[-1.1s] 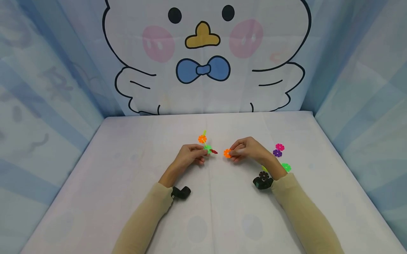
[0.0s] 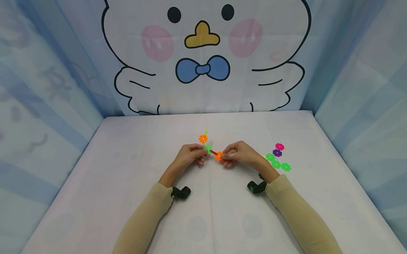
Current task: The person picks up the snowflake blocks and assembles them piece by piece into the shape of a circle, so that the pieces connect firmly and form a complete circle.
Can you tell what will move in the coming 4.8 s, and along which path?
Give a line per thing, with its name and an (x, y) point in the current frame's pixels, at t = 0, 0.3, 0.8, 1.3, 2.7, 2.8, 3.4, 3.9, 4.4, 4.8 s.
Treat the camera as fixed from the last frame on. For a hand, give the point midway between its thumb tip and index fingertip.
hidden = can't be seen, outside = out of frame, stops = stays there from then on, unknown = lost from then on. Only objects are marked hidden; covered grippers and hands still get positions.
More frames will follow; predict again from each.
pink snowflake block: (280, 147) (280, 147) (280, 147) (280, 147) (280, 147) (280, 147) (278, 146) (279, 146) (264, 144) (244, 147)
right hand: (223, 157) (222, 157) (222, 158) (220, 155) (269, 140) (274, 140) (281, 146) (282, 145) (266, 143) (248, 147)

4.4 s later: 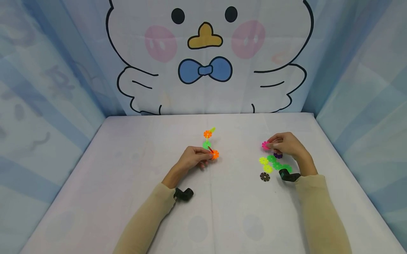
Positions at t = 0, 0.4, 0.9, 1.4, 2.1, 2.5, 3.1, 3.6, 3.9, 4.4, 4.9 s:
pink snowflake block: (266, 145) (246, 148) (230, 153) (223, 155) (222, 155) stops
right hand: (268, 145) (250, 148) (234, 153) (227, 155) (225, 155) (224, 156) (223, 157) (222, 157) (221, 157) (221, 157) (229, 152)

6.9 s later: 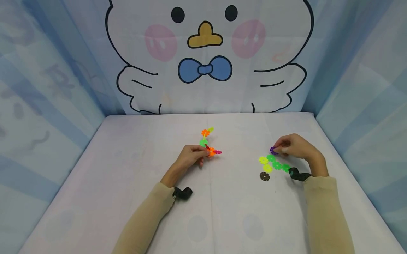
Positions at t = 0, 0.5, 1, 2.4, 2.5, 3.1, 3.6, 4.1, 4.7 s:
orange snowflake block: (211, 152) (211, 152) (211, 152) (210, 153) (211, 153) (210, 151) (206, 149) stops
pink snowflake block: (218, 152) (218, 152) (218, 152) (217, 154) (216, 154) (216, 151) (212, 151) stops
purple snowflake block: (274, 150) (248, 149) (229, 152) (223, 154) (223, 154) (221, 152) (217, 152) stops
right hand: (274, 150) (251, 150) (233, 152) (226, 154) (226, 154) (225, 153) (221, 153) (219, 154) (246, 152)

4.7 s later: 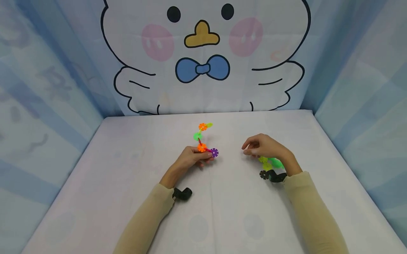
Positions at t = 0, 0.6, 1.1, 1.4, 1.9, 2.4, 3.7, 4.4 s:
yellow snowflake block: (263, 159) (263, 159) (262, 158) (263, 157) (256, 154) (236, 152) (222, 153) (221, 154)
right hand: (244, 152) (263, 156) (263, 157) (264, 157) (256, 152) (238, 151) (225, 153) (224, 155)

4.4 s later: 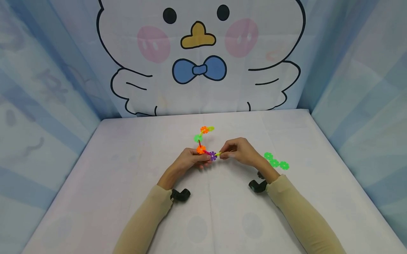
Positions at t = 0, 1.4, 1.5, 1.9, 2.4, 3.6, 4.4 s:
multicolored snowflake block chain: (198, 138) (205, 129) stops
orange snowflake block: (201, 150) (202, 139) stops
pink snowflake block: (207, 153) (204, 145) stops
purple snowflake block: (212, 156) (207, 150) stops
green snowflake block: (268, 156) (268, 156) (268, 156) (268, 156) (268, 155) (230, 154) (221, 155)
right hand: (222, 155) (246, 147) (253, 147) (268, 156) (268, 156) (233, 152) (225, 154)

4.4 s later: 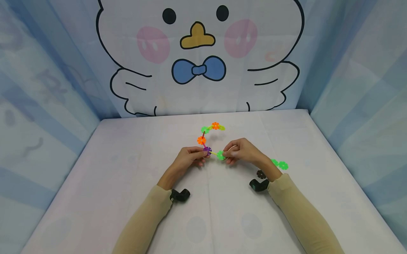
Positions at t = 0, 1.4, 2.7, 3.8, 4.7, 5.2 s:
multicolored snowflake block chain: (205, 130) (204, 131) (214, 128) stops
green snowflake block: (221, 155) (218, 158) (216, 156) (212, 156) stops
right hand: (225, 154) (222, 157) (220, 156) (229, 154) (280, 162) (282, 165)

